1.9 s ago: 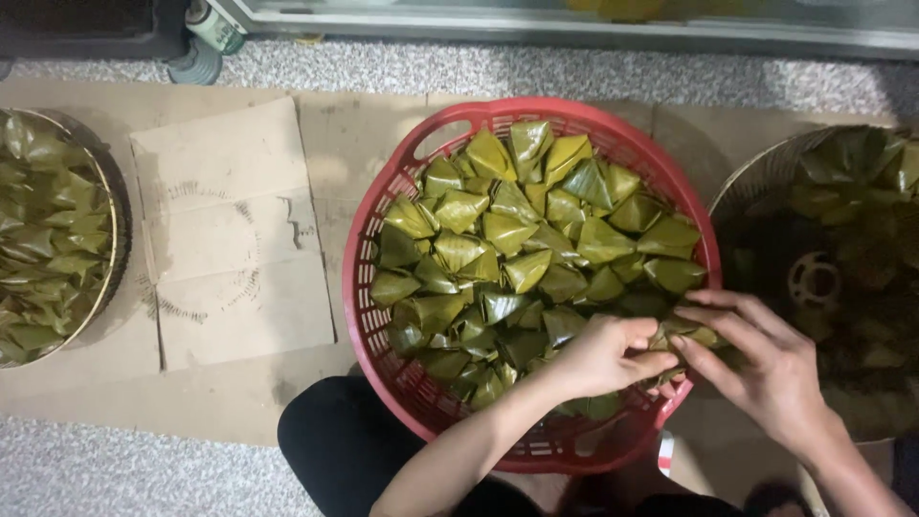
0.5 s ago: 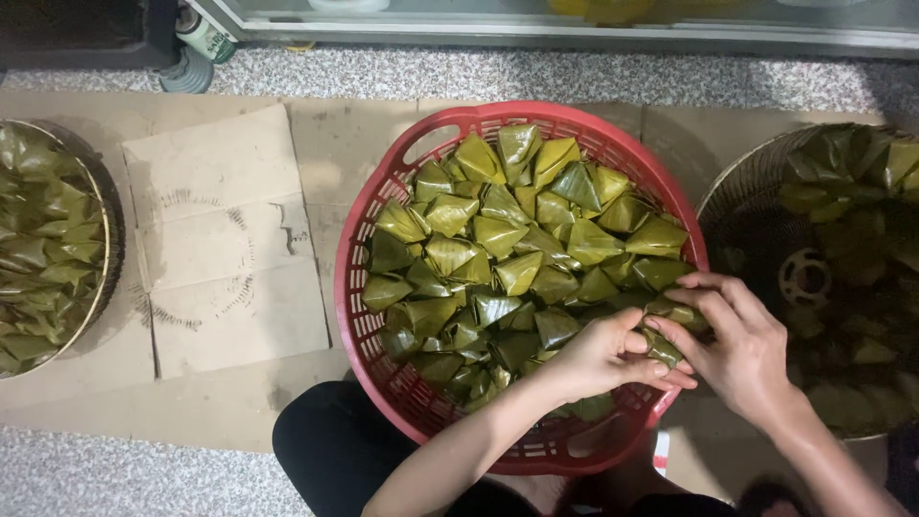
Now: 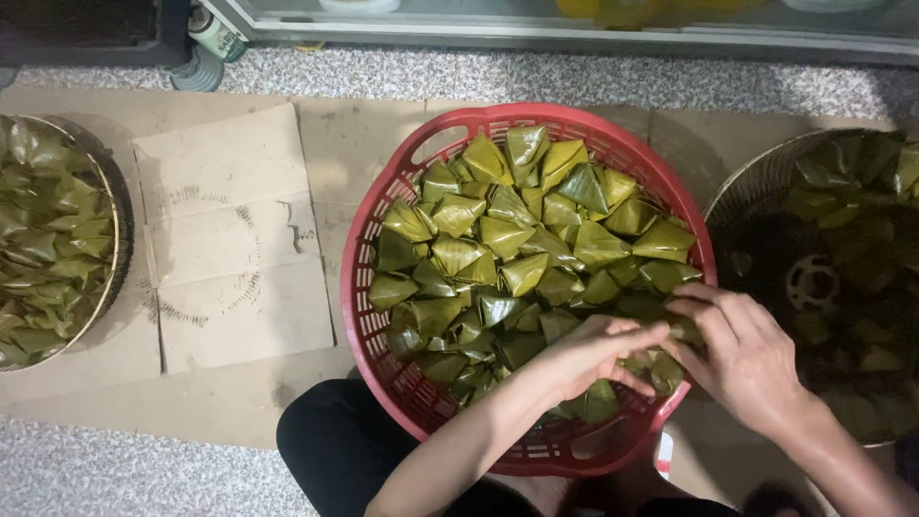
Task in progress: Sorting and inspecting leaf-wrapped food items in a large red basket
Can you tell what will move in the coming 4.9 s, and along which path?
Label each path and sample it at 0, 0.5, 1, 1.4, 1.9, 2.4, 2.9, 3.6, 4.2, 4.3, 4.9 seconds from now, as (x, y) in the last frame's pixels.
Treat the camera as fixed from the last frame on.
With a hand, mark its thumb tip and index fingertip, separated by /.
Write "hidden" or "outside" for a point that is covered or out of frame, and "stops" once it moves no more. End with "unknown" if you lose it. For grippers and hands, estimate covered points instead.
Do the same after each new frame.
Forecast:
olive leaf-wrapped pyramid cake: (678, 325) (671, 328) (677, 327) (679, 327) (700, 320) (707, 337) (679, 295) (677, 325) (666, 332) stops
left hand: (658, 336)/(666, 354) (661, 346)/(671, 349) (661, 346)/(672, 350) (662, 355)/(672, 353) (671, 371)/(673, 330) (694, 374)/(703, 297) (653, 331)/(659, 284) (659, 340)/(671, 324) (660, 348)/(673, 332) (664, 354)/(674, 338) (657, 347)/(669, 334)
right hand: (671, 342)/(680, 304) (671, 348)/(672, 311) (671, 358)/(678, 305) (681, 351)/(695, 317) (691, 342)/(719, 309) (691, 325)/(687, 306) (703, 321)/(686, 311) (674, 340)/(678, 294) (675, 350)/(668, 322) (677, 350)/(670, 326) (681, 362)/(672, 332)

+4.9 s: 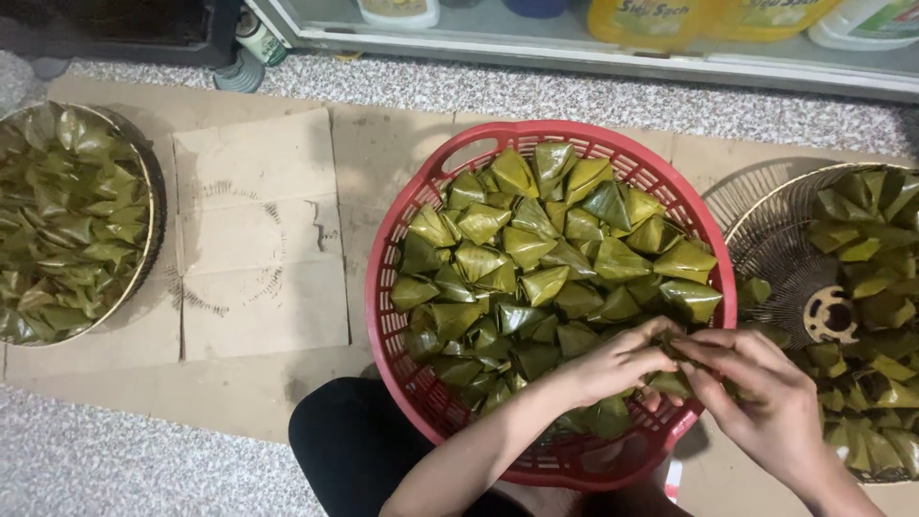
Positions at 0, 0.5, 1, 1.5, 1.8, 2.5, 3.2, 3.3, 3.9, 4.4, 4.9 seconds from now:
olive leaf-wrapped pyramid cake: (678, 352) (673, 349) (692, 341) (688, 322) (671, 313) (501, 246) (424, 204) (425, 203) (432, 201) (446, 195) (435, 202)
green leaf-wrapped pyramid cake: (669, 383) (666, 377) (739, 386) (708, 367) (690, 356) (648, 330) (633, 334) (633, 333) (638, 331) stops
green leaf-wrapped pyramid cake: (752, 293) (752, 293) (752, 293) (752, 293) (752, 293) (752, 293) (752, 293) (752, 293) (752, 293) (752, 293) (771, 289)
left hand: (670, 361)/(683, 349) (665, 360)/(693, 319) (666, 374)/(687, 325) (663, 357)/(671, 305) (654, 352)/(663, 301) (500, 256)/(488, 223) (424, 220)/(428, 213) (430, 222)/(431, 210) (425, 217)/(432, 192) (420, 228)/(443, 181) (671, 356)/(703, 292)
right hand: (695, 377)/(687, 347) (677, 393)/(685, 345) (724, 341)/(720, 318) (737, 317)/(712, 308) (692, 338)/(696, 306) (664, 337)/(673, 315) (643, 338)/(643, 323) (644, 336)/(642, 322) (649, 338)/(645, 325) (759, 307)/(773, 261) (765, 324)/(779, 274)

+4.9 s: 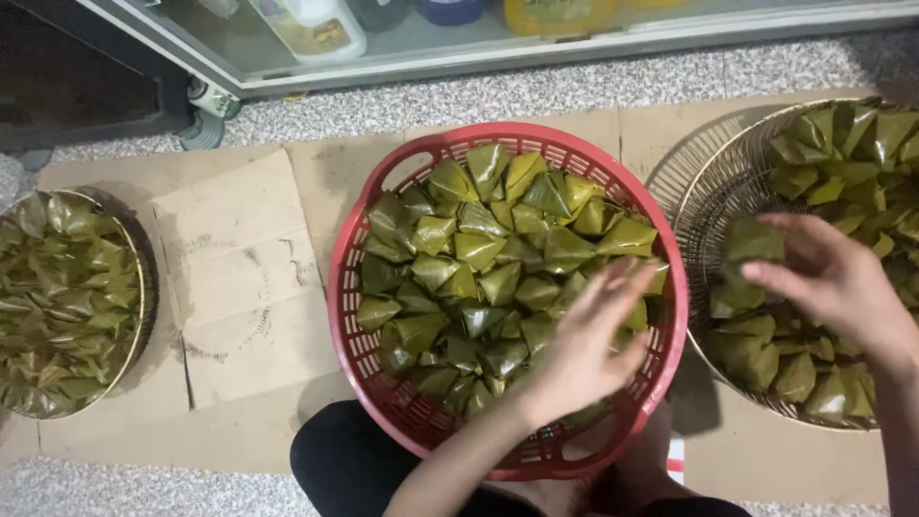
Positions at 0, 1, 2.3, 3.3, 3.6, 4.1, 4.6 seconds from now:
green leaf-wrapped pyramid cake: (752, 244) (435, 263) (389, 245) (389, 245) (389, 245) (389, 245) hidden
dark green leaf-wrapped pyramid cake: (735, 297) hidden (754, 287) (693, 316) (697, 323) (671, 337) (397, 264)
left hand: (642, 332)/(655, 263) (441, 286)/(421, 286) (436, 306)/(422, 289) (662, 354)/(662, 308) (665, 360)/(663, 341) (646, 368)/(657, 312) (382, 294)/(398, 259)
right hand: (750, 282)/(761, 226) (714, 307)/(699, 289) (781, 293)/(785, 261) (700, 350)/(708, 288) (713, 352)/(723, 292) (692, 366)/(699, 249) (722, 330)/(728, 251)

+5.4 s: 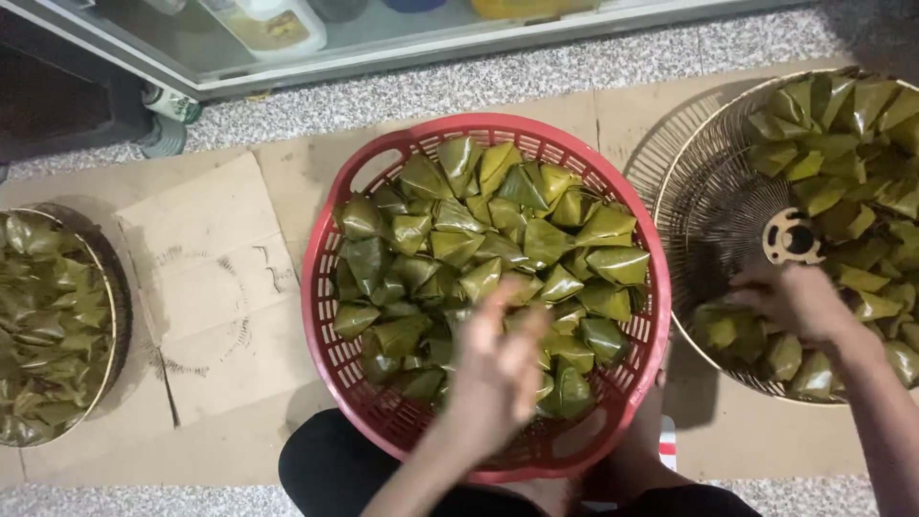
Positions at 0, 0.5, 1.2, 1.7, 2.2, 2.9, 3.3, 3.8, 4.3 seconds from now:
large leaf-wrapped pyramid cake: (735, 333) (739, 284) (710, 292) (668, 282) (646, 298) (610, 257) (508, 228) (506, 231) (503, 236)
olive leaf-wrapped pyramid cake: hidden (734, 314) (621, 350) (600, 329) (603, 337) (514, 267) (426, 243) (494, 259) (567, 243)
left hand: (534, 324)/(523, 277) (754, 332)/(707, 254) (638, 329)/(651, 301) (630, 336)/(631, 311) (621, 330)/(624, 307) (535, 269)/(528, 230) (424, 240)/(409, 222) (503, 285)/(482, 217) (549, 276)/(538, 235)
right hand: (738, 302)/(738, 284) (777, 281)/(776, 250) (722, 319)/(710, 255) (667, 310)/(661, 280) (649, 330)/(653, 274) (635, 281)/(625, 236) (537, 255)/(534, 228) (567, 267)/(548, 216) (582, 264)/(583, 222)

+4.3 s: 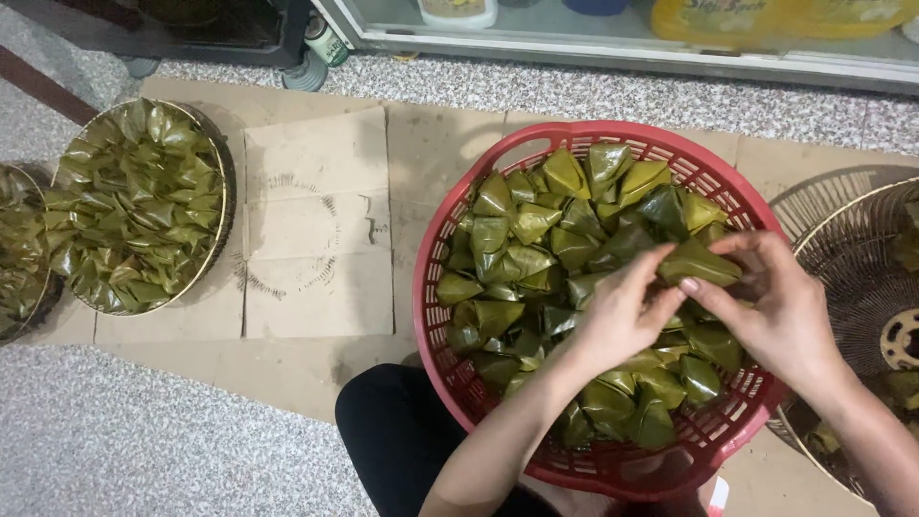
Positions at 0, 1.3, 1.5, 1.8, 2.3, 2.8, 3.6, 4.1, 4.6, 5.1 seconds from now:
olive leaf-wrapped pyramid cake: (698, 264) (687, 181) stops
green leaf-wrapped pyramid cake: hidden hidden (863, 383) (893, 366) (725, 317) (519, 166) (526, 171) stops
green leaf-wrapped pyramid cake: hidden (826, 421) (826, 421) (826, 421) (826, 421) (826, 421) (823, 410) (883, 392) (743, 437) (495, 299)
left hand: (670, 292)/(671, 248) (638, 274)/(645, 249) (645, 279)/(655, 255) (699, 329)/(714, 295) (708, 337)/(713, 276) (538, 187)/(520, 157) (659, 300)/(683, 280) (802, 426)/(829, 354) (738, 485)/(751, 402) (521, 320)/(518, 304)
right hand: (707, 289)/(723, 247) (853, 424)/(868, 380) (856, 394)/(879, 373) (913, 370)/(903, 361) (824, 392)/(832, 339) (838, 379)/(830, 353) (810, 427)/(833, 381) outside (778, 478)/(772, 422) (771, 459)/(758, 408)

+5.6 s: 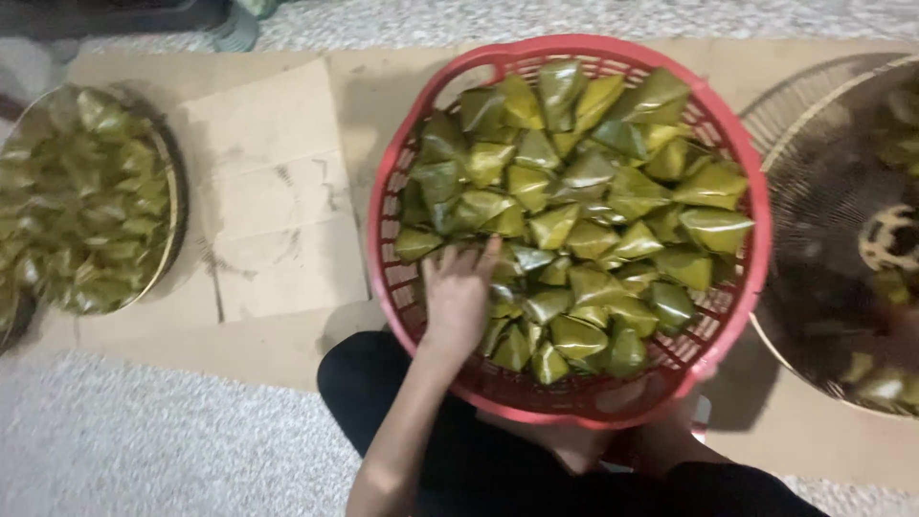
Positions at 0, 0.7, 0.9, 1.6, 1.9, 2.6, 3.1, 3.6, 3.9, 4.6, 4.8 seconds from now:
small leaf-wrapped pyramid cake: hidden (875, 287) (762, 337) (428, 304) (454, 310) stops
green leaf-wrapped pyramid cake: hidden hidden hidden hidden hidden (839, 297) (685, 348) (687, 371) (723, 341) (425, 276) (422, 269)
left hand: (481, 274)/(498, 242) (689, 341)/(703, 300) (747, 394)/(745, 299) (431, 324)/(415, 299) (439, 318)/(443, 318) (621, 373)/(627, 333) (704, 400)/(686, 326) (673, 356)/(685, 352) (667, 415)/(651, 299) (407, 281)/(395, 252) (390, 275)/(398, 256)

